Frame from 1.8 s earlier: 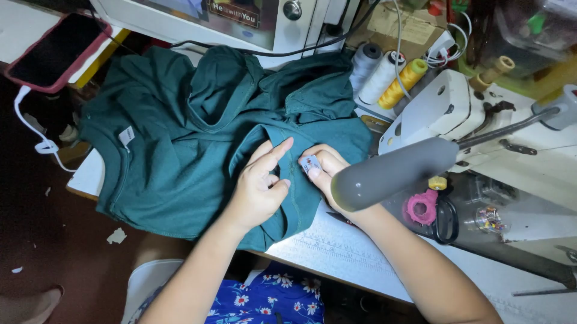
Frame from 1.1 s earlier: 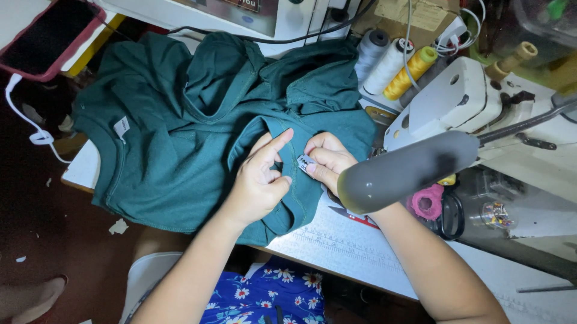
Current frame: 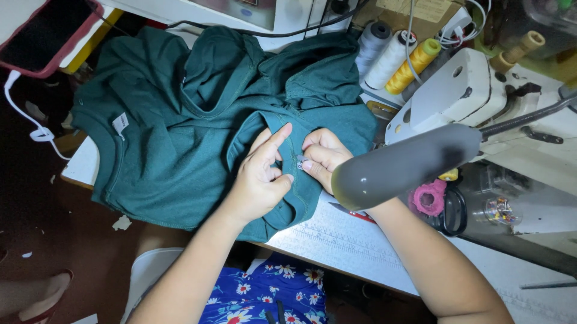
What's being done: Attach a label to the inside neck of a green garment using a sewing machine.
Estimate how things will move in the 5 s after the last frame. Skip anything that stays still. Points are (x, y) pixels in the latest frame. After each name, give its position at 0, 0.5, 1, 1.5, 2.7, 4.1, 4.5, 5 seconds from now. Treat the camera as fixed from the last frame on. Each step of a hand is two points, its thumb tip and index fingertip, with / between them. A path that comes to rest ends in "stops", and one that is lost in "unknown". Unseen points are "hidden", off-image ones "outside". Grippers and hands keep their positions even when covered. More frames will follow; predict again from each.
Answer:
small razor blade: (302, 163) (302, 165) (300, 165) (299, 163) (297, 165) (292, 144) (293, 150) (290, 159)
left hand: (289, 180)/(287, 126) (288, 182)/(286, 128) (286, 181)/(285, 128) (285, 182)/(284, 128) (284, 181)/(283, 127) (267, 157)/(263, 163) (268, 159)/(273, 160) (270, 164)/(274, 163)
right hand: (302, 161)/(306, 169) (301, 162)/(305, 170) (301, 161)/(307, 171) (299, 162)/(306, 171) (296, 164)/(307, 171) (298, 143)/(307, 147) (296, 149)/(303, 153) (293, 164)/(302, 175)

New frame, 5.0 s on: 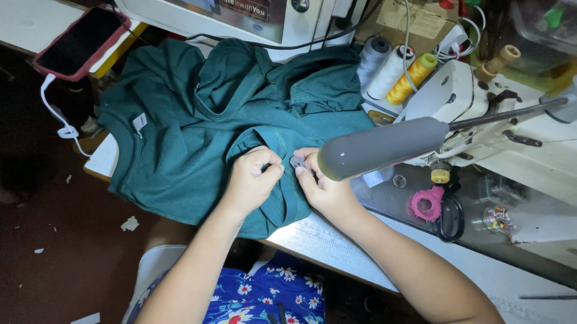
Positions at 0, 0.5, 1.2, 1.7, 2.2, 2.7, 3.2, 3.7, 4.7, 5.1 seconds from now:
small razor blade: (298, 163) (295, 164) (295, 168) (295, 163) (296, 161) (295, 160) (293, 158) (298, 151) (295, 147) (290, 155)
left hand: (279, 167)/(283, 166) (279, 167)/(285, 171) (276, 168)/(282, 173) (278, 168)/(282, 172) (279, 169)/(283, 173) (277, 165)/(274, 169) (276, 165)/(272, 170) (275, 161)/(273, 164) (273, 152)/(262, 165) (269, 159)/(266, 167)
right hand: (300, 168)/(309, 179) (296, 168)/(306, 177) (292, 167)/(301, 180) (296, 165)/(303, 172) (292, 157)/(302, 174) (295, 161)/(303, 167) (293, 160)/(292, 150) (297, 153)/(294, 136) (296, 151)/(290, 148) (290, 155)/(287, 146)

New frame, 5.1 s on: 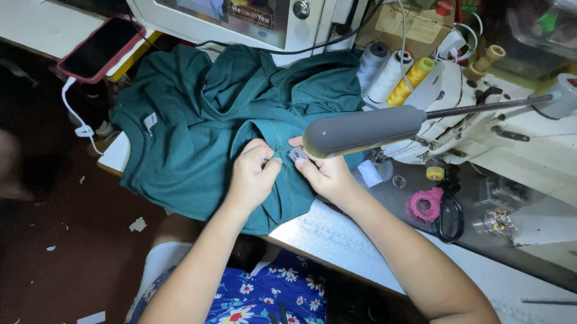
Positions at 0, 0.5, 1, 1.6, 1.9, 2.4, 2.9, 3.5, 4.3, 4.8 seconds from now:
small razor blade: (298, 155) (288, 162) (286, 163) (288, 162) (286, 165) (288, 163) (289, 164) (287, 166) stops
left hand: (277, 159)/(273, 167) (272, 166)/(270, 170) (272, 165)/(270, 169) (271, 169)/(267, 174) (271, 173)/(267, 176) (271, 168)/(266, 172) stops
right hand: (297, 155)/(294, 147) (291, 164)/(298, 166) (287, 162)/(295, 169) (292, 162)/(300, 169) (289, 164)/(297, 170) (290, 164)/(297, 168) (289, 166)/(298, 170) (289, 167)/(296, 171) (287, 173)/(298, 177) (288, 173)/(298, 178)

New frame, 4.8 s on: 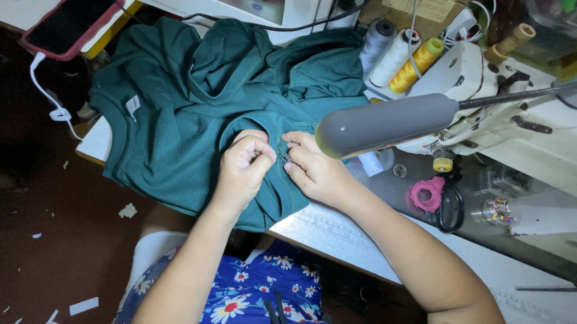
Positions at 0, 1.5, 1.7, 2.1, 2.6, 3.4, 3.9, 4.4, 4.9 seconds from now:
small razor blade: (285, 159) (285, 160) (284, 161) (285, 162) (287, 162) (287, 163) (287, 165) (286, 168) (287, 173)
right hand: (286, 163)/(296, 169) (286, 165)/(296, 170) (285, 164)/(294, 168) (285, 164)/(294, 167) (286, 167)/(295, 168) (286, 169)/(296, 171) (285, 172)/(297, 172) (284, 178)/(301, 177) (284, 179)/(300, 180)

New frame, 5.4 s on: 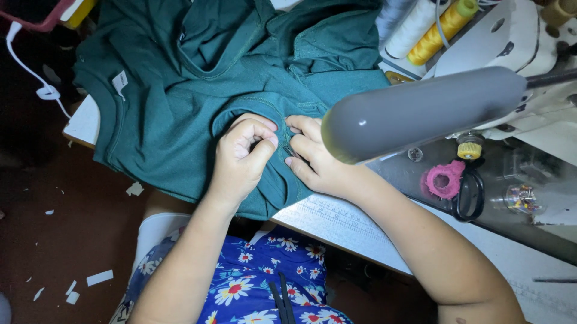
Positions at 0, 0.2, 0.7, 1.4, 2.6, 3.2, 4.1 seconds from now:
dark green T-shirt: (216, 101) (216, 100) (217, 99) (219, 101) (222, 104) (221, 103) (228, 105)
right hand: (287, 159)/(304, 159) (286, 159)/(304, 160) (287, 158)/(303, 159) (286, 159)/(304, 161) (285, 153)/(296, 159) (286, 156)/(297, 163) (282, 149)/(293, 160)

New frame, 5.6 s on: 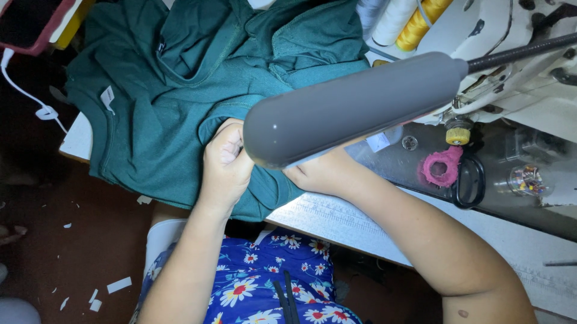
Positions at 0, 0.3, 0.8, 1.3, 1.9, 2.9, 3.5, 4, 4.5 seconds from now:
left hand: (260, 133)/(259, 151) (258, 139)/(260, 149) (262, 138)/(264, 145) (260, 131)/(262, 136) (256, 142)/(257, 145) stops
right hand: (271, 149)/(286, 162) (269, 150)/(284, 164) (270, 151)/(286, 167) (272, 151)/(283, 163) (275, 153)/(282, 160) (276, 157)/(280, 156) stops

